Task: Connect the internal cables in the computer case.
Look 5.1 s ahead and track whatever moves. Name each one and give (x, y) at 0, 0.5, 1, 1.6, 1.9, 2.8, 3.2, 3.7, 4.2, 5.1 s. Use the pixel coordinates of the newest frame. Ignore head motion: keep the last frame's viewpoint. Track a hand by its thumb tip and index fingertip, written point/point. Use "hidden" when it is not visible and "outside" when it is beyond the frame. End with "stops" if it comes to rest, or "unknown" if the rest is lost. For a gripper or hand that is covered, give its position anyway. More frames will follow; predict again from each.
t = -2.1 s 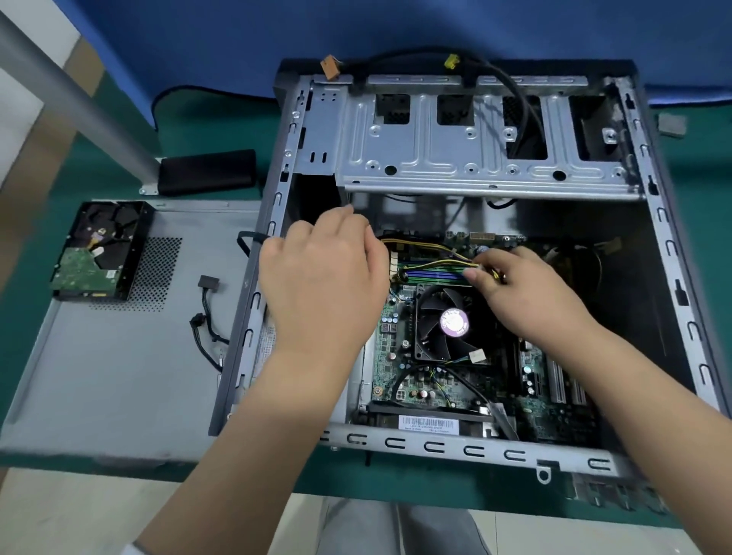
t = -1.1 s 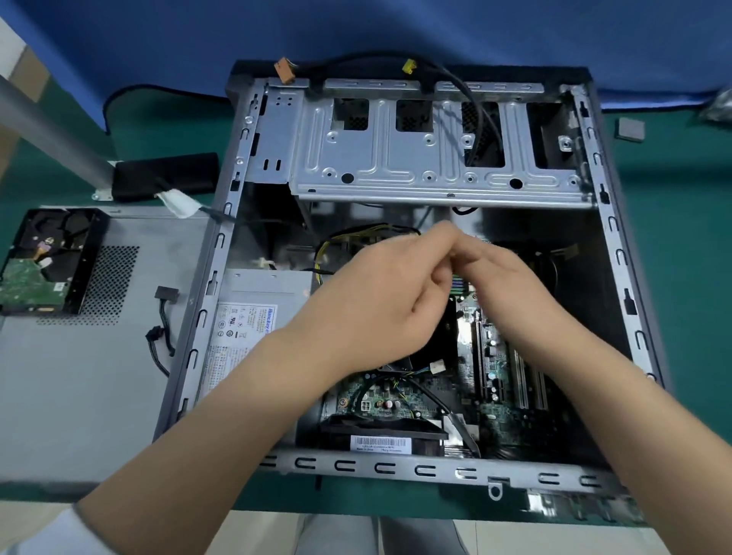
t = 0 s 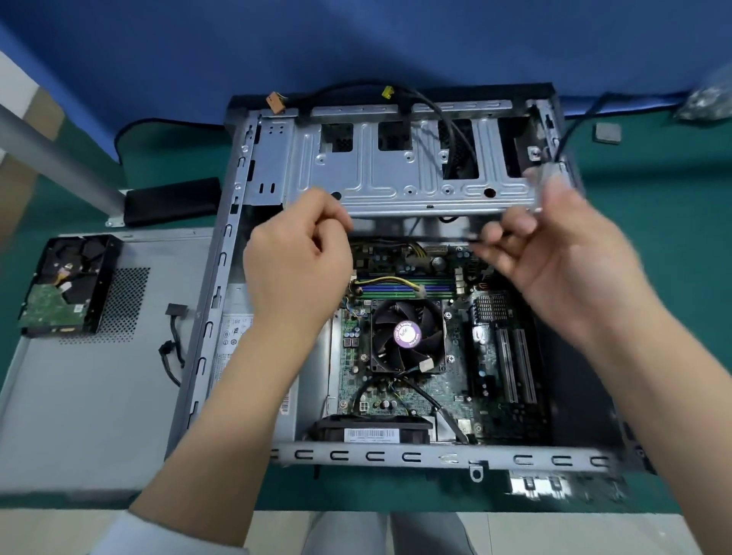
black SATA data cable with white tag: (440, 239) (439, 213) (442, 237) (452, 238) (308, 275) (410, 249) (406, 247) (384, 250) (381, 245) (380, 243)
left hand: (318, 228)/(350, 230) (457, 211)/(481, 209) (409, 248)/(438, 202) (479, 241)/(479, 220) (456, 289)/(452, 271) (501, 256)/(493, 248) (500, 245)/(503, 228) (495, 250)/(501, 235) (491, 251)/(498, 242) (497, 258)/(495, 257)
right hand: (540, 174)/(515, 183) (431, 250)/(415, 237) (452, 240)/(450, 228) (476, 226)/(479, 214) (484, 313)/(469, 263) (520, 317)/(508, 327) (510, 312)/(516, 329) (503, 305)/(515, 320) stops

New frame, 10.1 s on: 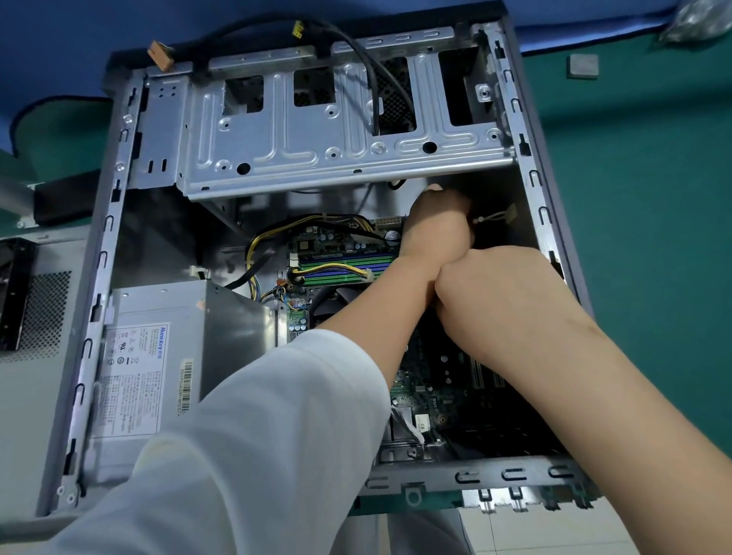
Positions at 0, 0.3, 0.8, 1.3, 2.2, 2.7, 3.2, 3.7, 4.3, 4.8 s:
black SATA data cable with white tag: (315, 224) (314, 223) (318, 226) (321, 224) (287, 273) hidden hidden hidden hidden hidden
yellow and black main power cable bundle: (286, 224) (286, 224) (286, 224) (286, 224) (286, 224) (287, 225) (298, 223) (310, 215) (285, 229) (284, 229)
left hand: (450, 223)/(450, 223) (451, 223)/(454, 219) (446, 223)/(454, 217) (445, 221)/(457, 209) (393, 248)/(392, 228) (362, 255)/(360, 263) (362, 264)/(371, 264) (341, 264)/(346, 251) (353, 225)/(353, 218) (361, 211)/(367, 220)
right hand: (450, 283)/(460, 301) (449, 280)/(459, 298) (446, 282)/(458, 298) (448, 282)/(458, 300) (425, 272)/(411, 229) (381, 237)/(385, 230) (399, 216)/(395, 205) (408, 211)/(400, 203) (401, 210)/(398, 197) (411, 213)/(413, 205)

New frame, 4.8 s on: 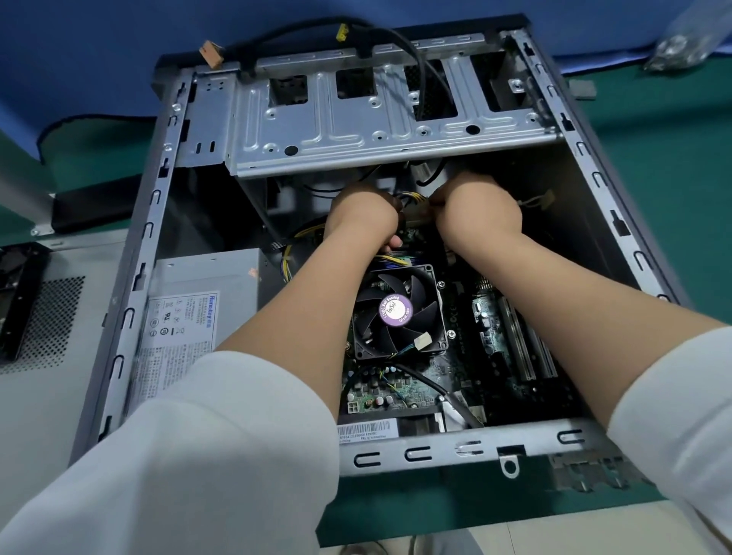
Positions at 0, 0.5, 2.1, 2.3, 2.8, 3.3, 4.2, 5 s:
left hand: (391, 209)/(396, 219) (394, 203)/(397, 212) (393, 209)/(394, 209) (404, 205)/(403, 210) (405, 209)/(405, 211) (412, 204)/(404, 210) (407, 205)/(391, 215) (407, 199)/(390, 215)
right hand: (441, 210)/(441, 203) (436, 218)/(439, 208) (420, 194)/(434, 206) (423, 191)/(440, 203) (418, 202)/(436, 201) (421, 207)/(441, 206) (437, 210)/(436, 228) (427, 197)/(428, 213)

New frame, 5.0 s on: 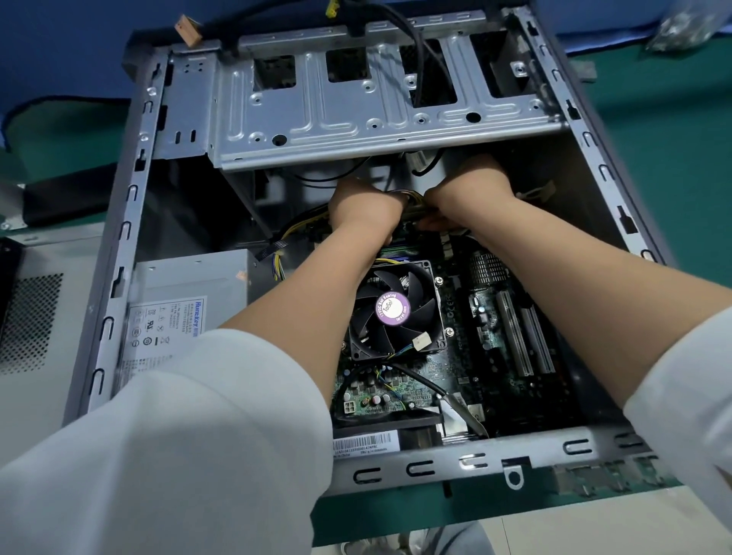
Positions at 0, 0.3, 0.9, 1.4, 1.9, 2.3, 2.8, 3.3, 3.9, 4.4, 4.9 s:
yellow and black main power cable bundle: (316, 216) (317, 216) (317, 214) (315, 214) (315, 217) (312, 221) (343, 205) (336, 207) stops
yellow and black power cable with white 4-pin plug: (385, 261) (385, 261) (385, 261) (385, 261) (385, 261) (385, 261) (385, 261) (385, 261) (331, 260) (305, 222) (242, 202)
left hand: (403, 189)/(385, 206) (403, 194)/(387, 210) (397, 187)/(386, 200) (404, 191)/(381, 201) (380, 201)/(381, 203) (382, 220)/(378, 222) (341, 235)/(319, 258) (324, 268)/(309, 271) (315, 255)/(317, 262) (322, 236)/(319, 239) (287, 231)/(286, 236)
right hand: (423, 187)/(424, 203) (424, 190)/(422, 205) (424, 187)/(424, 201) (438, 196)/(429, 187) (434, 196)/(423, 191) (436, 199)/(429, 187) (415, 218)/(411, 210) (395, 247)/(403, 242) (372, 265)/(358, 266) (329, 218)/(344, 233) (294, 311)/(295, 258)

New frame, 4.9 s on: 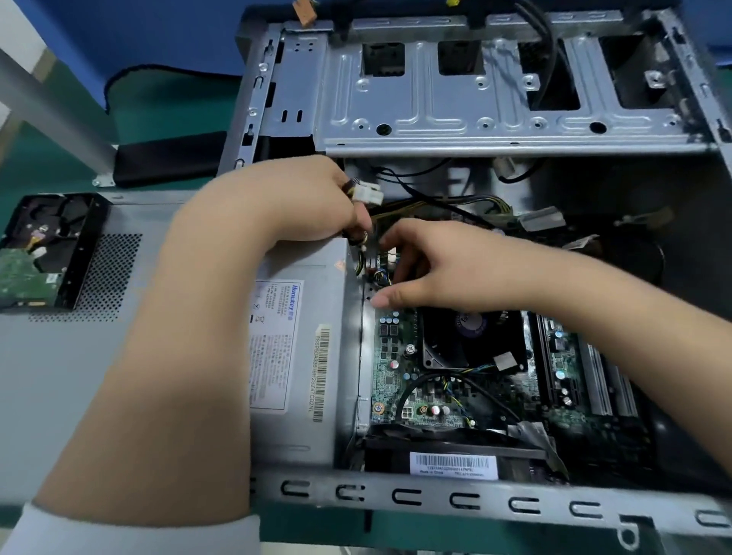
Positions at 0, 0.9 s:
thin fan cable with brown plug: (381, 275) (399, 242)
left hand: (369, 224)/(365, 229) (344, 219)/(365, 230)
right hand: (368, 307)/(370, 252) (398, 276)/(399, 266)

